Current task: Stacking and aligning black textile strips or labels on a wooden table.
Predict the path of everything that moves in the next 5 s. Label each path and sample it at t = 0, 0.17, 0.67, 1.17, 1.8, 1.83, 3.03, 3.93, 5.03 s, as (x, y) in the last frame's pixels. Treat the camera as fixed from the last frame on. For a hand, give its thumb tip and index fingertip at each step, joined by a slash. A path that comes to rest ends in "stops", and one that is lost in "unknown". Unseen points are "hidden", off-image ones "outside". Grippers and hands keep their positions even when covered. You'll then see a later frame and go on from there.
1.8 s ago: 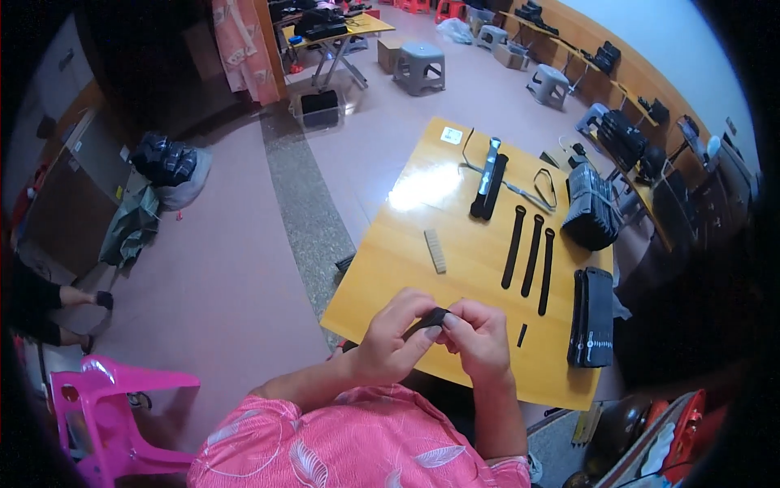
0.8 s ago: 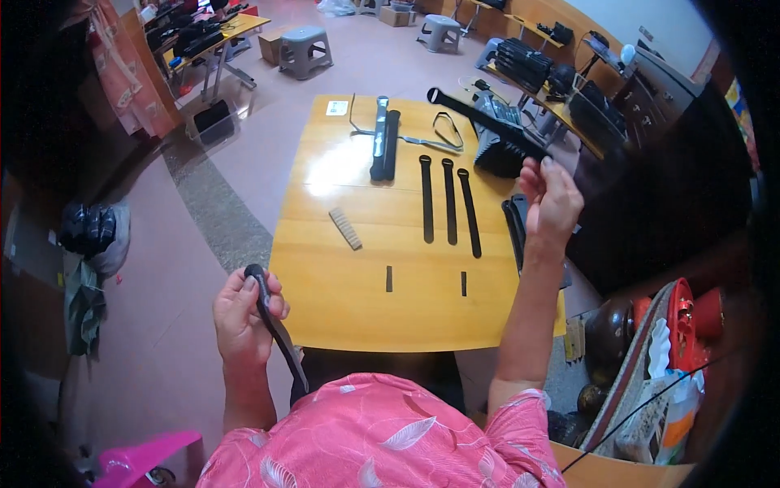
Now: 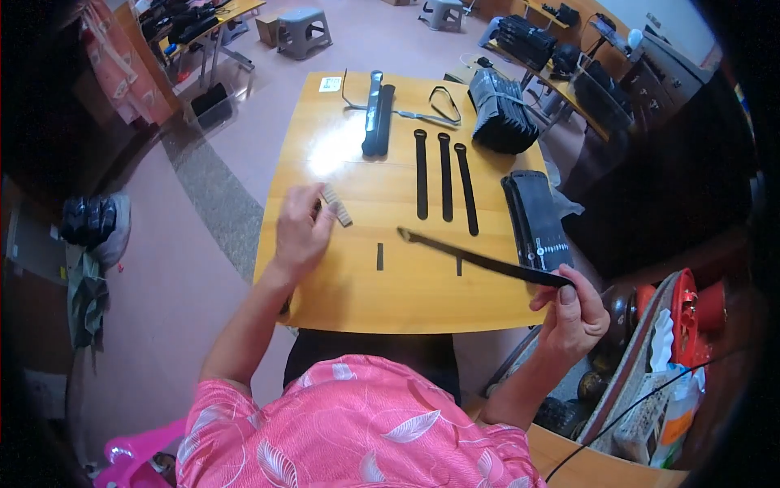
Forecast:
black strap with white logo: (485, 261) (459, 286) (436, 250) (422, 244) stops
black strap with white logo: (468, 189) (468, 189) (468, 189) (468, 189) (471, 180) (474, 181) (425, 264) (421, 251) (422, 253)
black strap with white logo: (290, 274) (295, 254) stops
left hand: (330, 208)/(320, 187) (372, 236)/(394, 244) (370, 263)/(376, 259) (370, 251)/(375, 243) (358, 259)/(367, 240) (358, 260)/(366, 241) (368, 265)/(364, 255) (364, 248)/(365, 249) (368, 251)/(363, 247)
right hand: (567, 287)/(564, 267) (544, 279)/(539, 264) (506, 266)/(497, 255) (478, 250)/(473, 242) (475, 216)/(483, 215) (477, 216)/(484, 216) (482, 271)/(478, 268) (480, 261)/(479, 258) (484, 262)/(483, 261)

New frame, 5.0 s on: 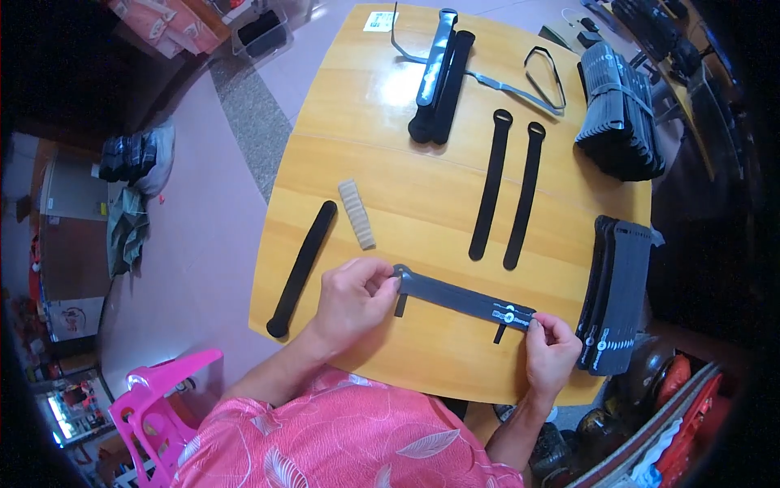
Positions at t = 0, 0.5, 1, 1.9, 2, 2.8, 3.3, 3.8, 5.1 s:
black strap with white logo: (526, 195) (526, 195) (526, 195) (526, 195) (526, 195) (538, 187) (561, 213) (555, 161) (409, 394)
left hand: (394, 282)/(390, 275) (381, 280)/(376, 277) (386, 307)/(395, 290) (406, 324)/(410, 289) (377, 309)/(378, 277) (405, 357)/(404, 331) (458, 376)/(468, 348) (438, 342)/(447, 316) (589, 192)/(643, 136)
right hand: (536, 322)/(536, 318) (536, 320)/(544, 316) (528, 344)/(536, 329) (534, 321)/(541, 304) (534, 321)/(542, 304) (534, 251)/(538, 248) (534, 280)/(559, 263) (541, 194)/(542, 191) (455, 407)/(454, 401)

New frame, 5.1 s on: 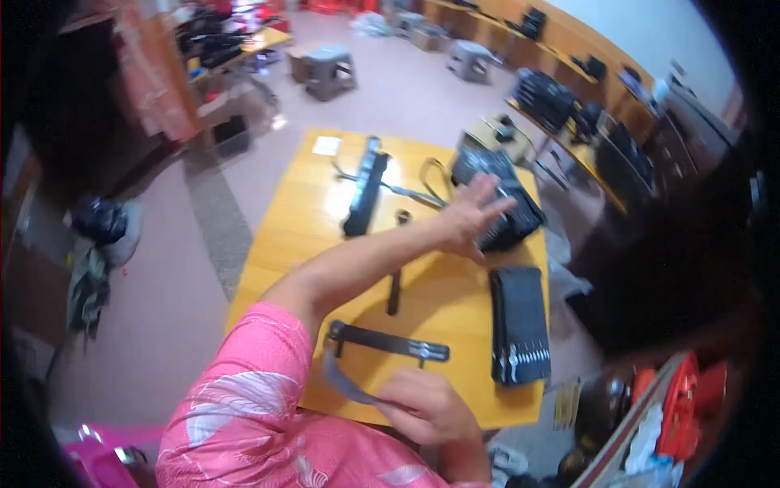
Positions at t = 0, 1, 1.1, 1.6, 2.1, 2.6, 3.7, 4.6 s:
black strap with white logo: (347, 387) (380, 373) (378, 372) (387, 381) (389, 364) (391, 352) stops
left hand: (484, 258)/(516, 204) (327, 362)/(328, 355) (325, 362)/(332, 358) (327, 369)/(332, 363) (326, 351)/(328, 345) (333, 339)/(334, 334) (331, 339)/(329, 335) (323, 339)/(320, 333)
right hand: (385, 402)/(383, 395) (440, 387)/(437, 382) (442, 386)/(439, 382) (456, 395)/(452, 390) (457, 376)/(458, 371) (456, 363)/(457, 360) (451, 365)/(453, 364) (450, 367)/(456, 356)

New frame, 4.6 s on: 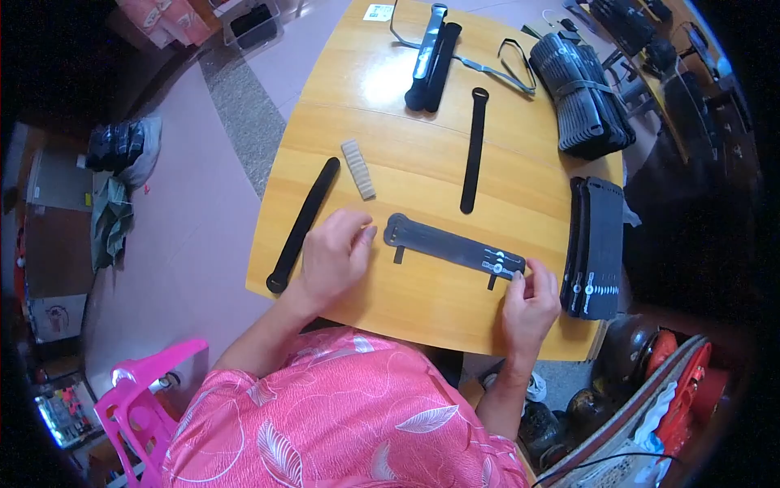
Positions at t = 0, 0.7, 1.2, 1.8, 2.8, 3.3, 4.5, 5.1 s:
black strap with white logo: (474, 150) (474, 150) (501, 157) (426, 288) (452, 260) (450, 259) (451, 258) (433, 271)
left hand: (375, 238)/(370, 230) (381, 254)/(384, 236) (407, 288)/(416, 275) (370, 256)/(374, 244) (381, 242)/(385, 237) (381, 240)/(381, 237) (380, 238)/(378, 235) (384, 253)/(387, 233)
right hand: (518, 280)/(527, 267) (478, 231)/(494, 217) (519, 209)/(516, 201) (501, 322)/(495, 317) (521, 283)/(521, 279) (520, 281)/(521, 278) (519, 281)/(523, 284) (495, 254)/(499, 258)

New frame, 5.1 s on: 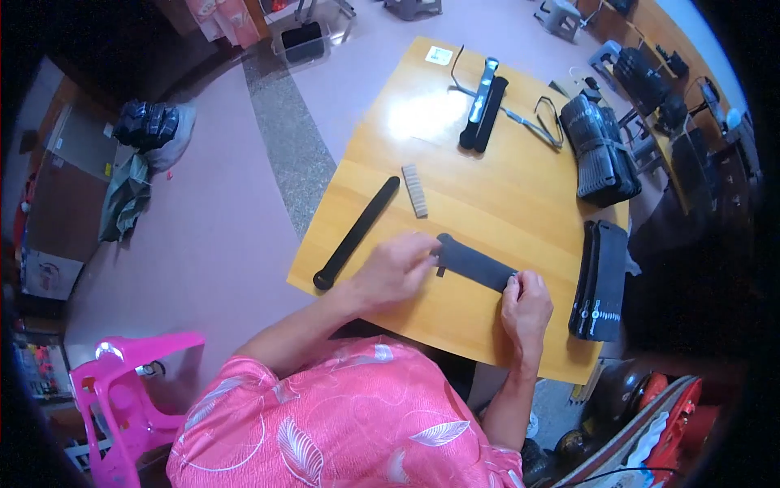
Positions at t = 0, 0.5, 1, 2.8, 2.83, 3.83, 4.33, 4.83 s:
black strap with white logo: (357, 232) (394, 253) (421, 292) (413, 325) (413, 326) (397, 318) (427, 302) (429, 304)
left hand: (429, 266)/(435, 249) (402, 266)/(402, 248) (421, 304)/(432, 289) (423, 331)/(432, 320) (422, 332)/(432, 321) (417, 330)/(425, 313) (426, 315)/(439, 290) (427, 315)/(439, 294)
right hand: (519, 280)/(521, 283) (471, 289)/(471, 277) (434, 300)/(435, 289) (436, 324)/(429, 329) (436, 325)/(429, 329) (430, 319)/(427, 317) (441, 302)/(443, 302) (437, 308)/(433, 291)

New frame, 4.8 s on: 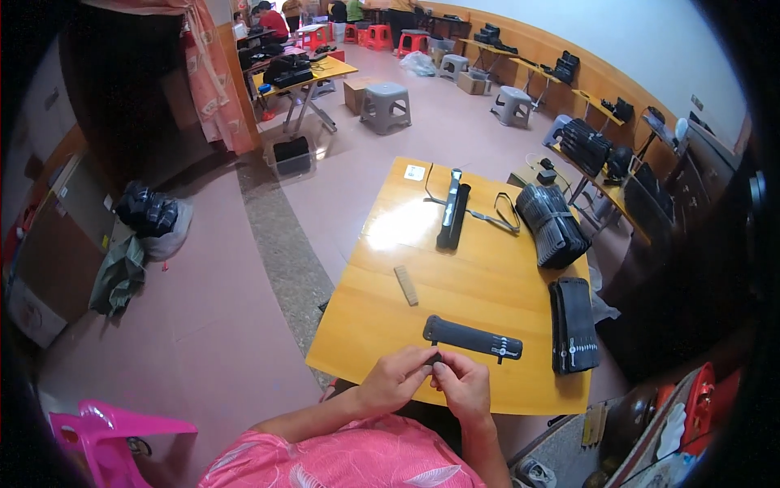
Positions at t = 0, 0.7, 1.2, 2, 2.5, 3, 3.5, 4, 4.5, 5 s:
black strap with white logo: (431, 360) (437, 363) (438, 371) (378, 354) (324, 292) (360, 326) (365, 315) stops
black strap with white logo: hidden hidden hidden (399, 368) (511, 453) (465, 405) (488, 384) (467, 365) (468, 351) (468, 352)
left hand: (431, 370)/(437, 353) (434, 372)/(443, 357) (431, 378)/(440, 364) (379, 306)/(388, 312) (309, 245)/(315, 249) (402, 278)/(397, 261) (485, 384)/(484, 385) (419, 359)/(424, 355) (423, 338)/(424, 335) (419, 337)/(419, 333)
right hand: (437, 366)/(432, 355) (438, 363)/(435, 360) (436, 371)/(436, 376) (412, 387)/(421, 397) (572, 440)/(564, 441) (543, 383)/(538, 375) (503, 389)/(504, 378) (523, 372)/(523, 370) (519, 360)/(518, 355) (517, 359)/(518, 357)

